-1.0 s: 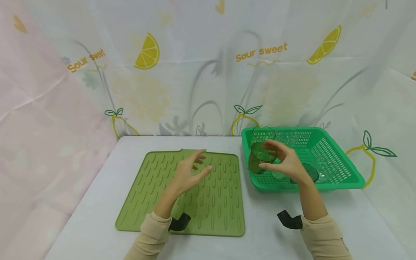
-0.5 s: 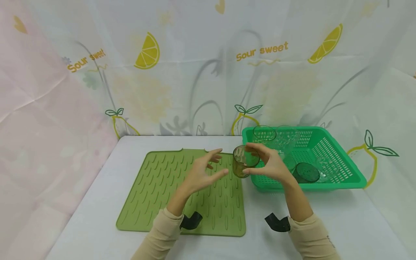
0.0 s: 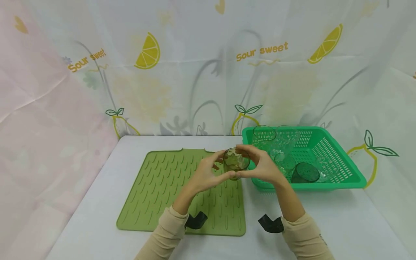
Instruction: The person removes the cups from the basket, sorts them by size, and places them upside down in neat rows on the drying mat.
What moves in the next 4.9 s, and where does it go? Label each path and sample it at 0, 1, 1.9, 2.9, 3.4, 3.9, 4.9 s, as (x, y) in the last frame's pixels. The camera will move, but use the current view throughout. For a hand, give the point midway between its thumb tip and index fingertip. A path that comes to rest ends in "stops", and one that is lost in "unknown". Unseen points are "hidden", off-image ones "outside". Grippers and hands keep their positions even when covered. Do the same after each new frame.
small amber glass cup: (235, 162) (229, 166) (228, 166) (223, 158) (226, 159) (226, 160) (199, 152)
left hand: (228, 162) (228, 163) (228, 163) (211, 157) (214, 158) (208, 165) (131, 220)
right hand: (234, 160) (229, 162) (227, 166) (240, 159) (234, 158) (231, 158) (201, 147)

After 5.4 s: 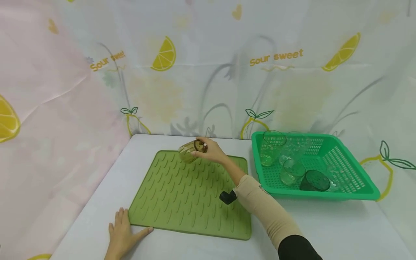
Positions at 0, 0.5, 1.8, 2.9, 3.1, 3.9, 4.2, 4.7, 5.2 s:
small amber glass cup: (192, 151) (178, 155) (169, 158) stops
right hand: (190, 145) (174, 150) (159, 154) (162, 152) (164, 151) (179, 156) (190, 158) (213, 172) (253, 176)

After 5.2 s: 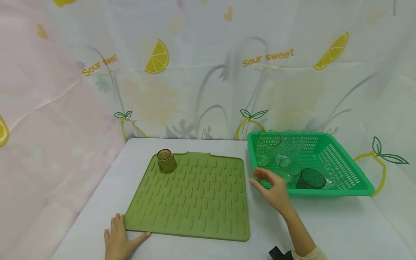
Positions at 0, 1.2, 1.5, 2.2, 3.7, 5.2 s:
small pale green glass cup: (288, 171) (288, 171) (288, 171) (287, 171) (287, 166) (268, 174)
right hand: (249, 177) (289, 170) (288, 168) (284, 168) (285, 164) (267, 172)

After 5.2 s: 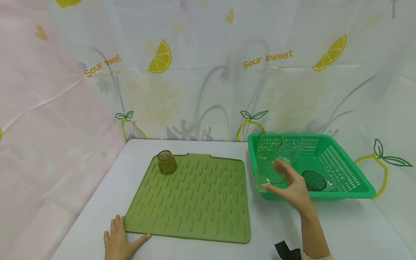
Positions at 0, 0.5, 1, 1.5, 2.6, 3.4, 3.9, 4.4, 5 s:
small pale green glass cup: (268, 176) (250, 179) (234, 179) (228, 181) (223, 184) (225, 183) (223, 183) (217, 178) (220, 174)
left hand: (132, 228) (132, 228) (132, 228) (151, 200) (213, 179) (224, 178) (223, 178) (212, 171) (206, 170)
right hand: (268, 174) (246, 177) (229, 178) (224, 180) (220, 180) (221, 180) (220, 180) (229, 180) (232, 179)

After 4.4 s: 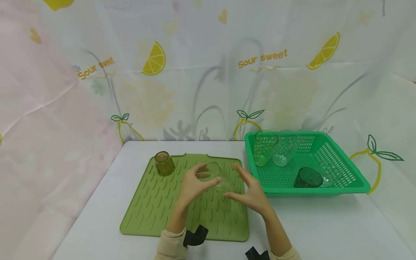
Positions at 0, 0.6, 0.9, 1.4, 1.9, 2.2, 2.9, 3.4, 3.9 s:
small pale green glass cup: (215, 178) (218, 173) (220, 173) (222, 175) (224, 173) (224, 172) (222, 172) (219, 174) (212, 169)
left hand: (210, 171) (204, 170) (205, 170) (207, 173) (197, 190) (176, 201) (130, 230) stops
right hand: (227, 179) (230, 178) (229, 177) (227, 174) (229, 173) (229, 172) (227, 172) (224, 173) (218, 168)

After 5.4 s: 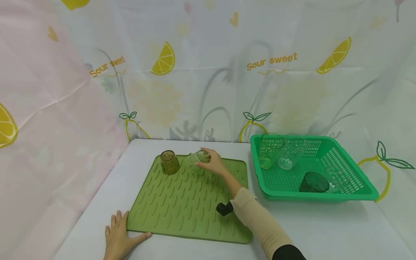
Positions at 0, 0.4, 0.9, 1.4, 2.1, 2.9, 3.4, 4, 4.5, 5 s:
small pale green glass cup: (198, 160) (192, 163) stops
right hand: (194, 156) (187, 157) (184, 157) (183, 157) (195, 159) (231, 163) (262, 168) (286, 177) (302, 178) (311, 177)

